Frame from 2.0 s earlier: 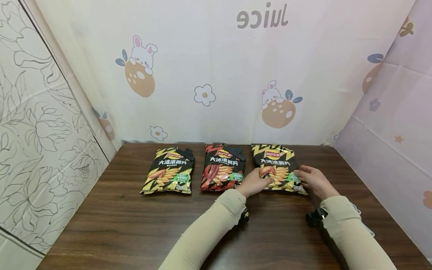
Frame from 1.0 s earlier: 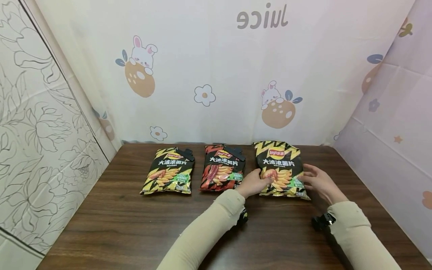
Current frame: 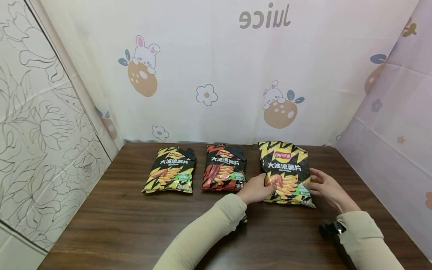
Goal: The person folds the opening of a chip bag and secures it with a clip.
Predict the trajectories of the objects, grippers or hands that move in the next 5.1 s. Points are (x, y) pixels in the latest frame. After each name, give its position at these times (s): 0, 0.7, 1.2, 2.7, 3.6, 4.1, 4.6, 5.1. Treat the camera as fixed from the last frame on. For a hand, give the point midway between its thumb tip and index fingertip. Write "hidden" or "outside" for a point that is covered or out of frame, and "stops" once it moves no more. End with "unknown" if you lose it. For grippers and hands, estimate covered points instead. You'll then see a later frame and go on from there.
black and yellow chip bag: (285, 173) (287, 175) (289, 178) (285, 186) (281, 189) (277, 189) (270, 188) (261, 186)
left hand: (281, 183) (276, 176) (277, 177) (272, 182) (267, 181) (262, 180) (255, 180) (246, 178)
right hand: (314, 176) (316, 179) (318, 179) (312, 186) (306, 186) (302, 185) (295, 185) (286, 183)

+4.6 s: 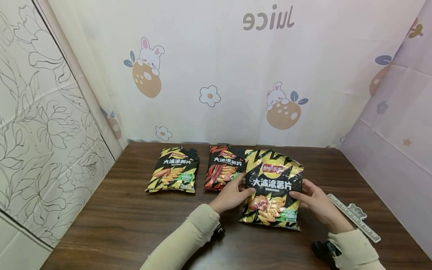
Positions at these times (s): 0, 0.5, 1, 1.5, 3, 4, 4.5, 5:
black and yellow chip bag: (272, 189) (264, 187) (254, 186) (247, 186) (238, 186) (236, 188) stops
left hand: (257, 180) (248, 179) (240, 178) (233, 178) (223, 179) stops
right hand: (298, 186) (289, 184) (279, 184) (271, 184) (274, 169) (269, 167) stops

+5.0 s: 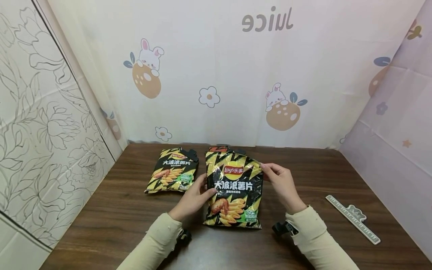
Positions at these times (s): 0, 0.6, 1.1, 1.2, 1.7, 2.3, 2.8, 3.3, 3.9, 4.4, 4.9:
left hand: (219, 181) (211, 164) (221, 157) (224, 156) (239, 150) (249, 150) (251, 156) (251, 154) stops

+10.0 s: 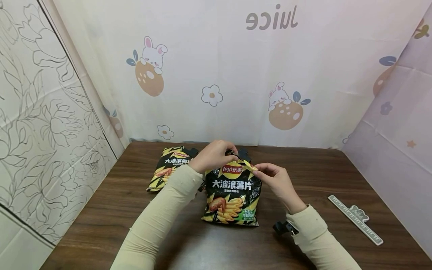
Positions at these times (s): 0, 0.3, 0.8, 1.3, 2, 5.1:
right hand: (261, 170) (262, 170) (280, 165) (309, 163) (342, 176) (364, 214)

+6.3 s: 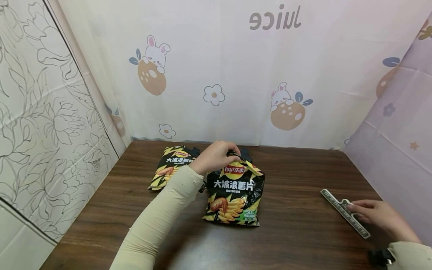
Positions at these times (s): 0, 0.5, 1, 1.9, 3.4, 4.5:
long white bag clip: (346, 212) (334, 195) (321, 179) (287, 158) (263, 163) (261, 169)
right hand: (359, 207) (347, 193) (336, 174) (300, 153) (277, 159) (273, 164)

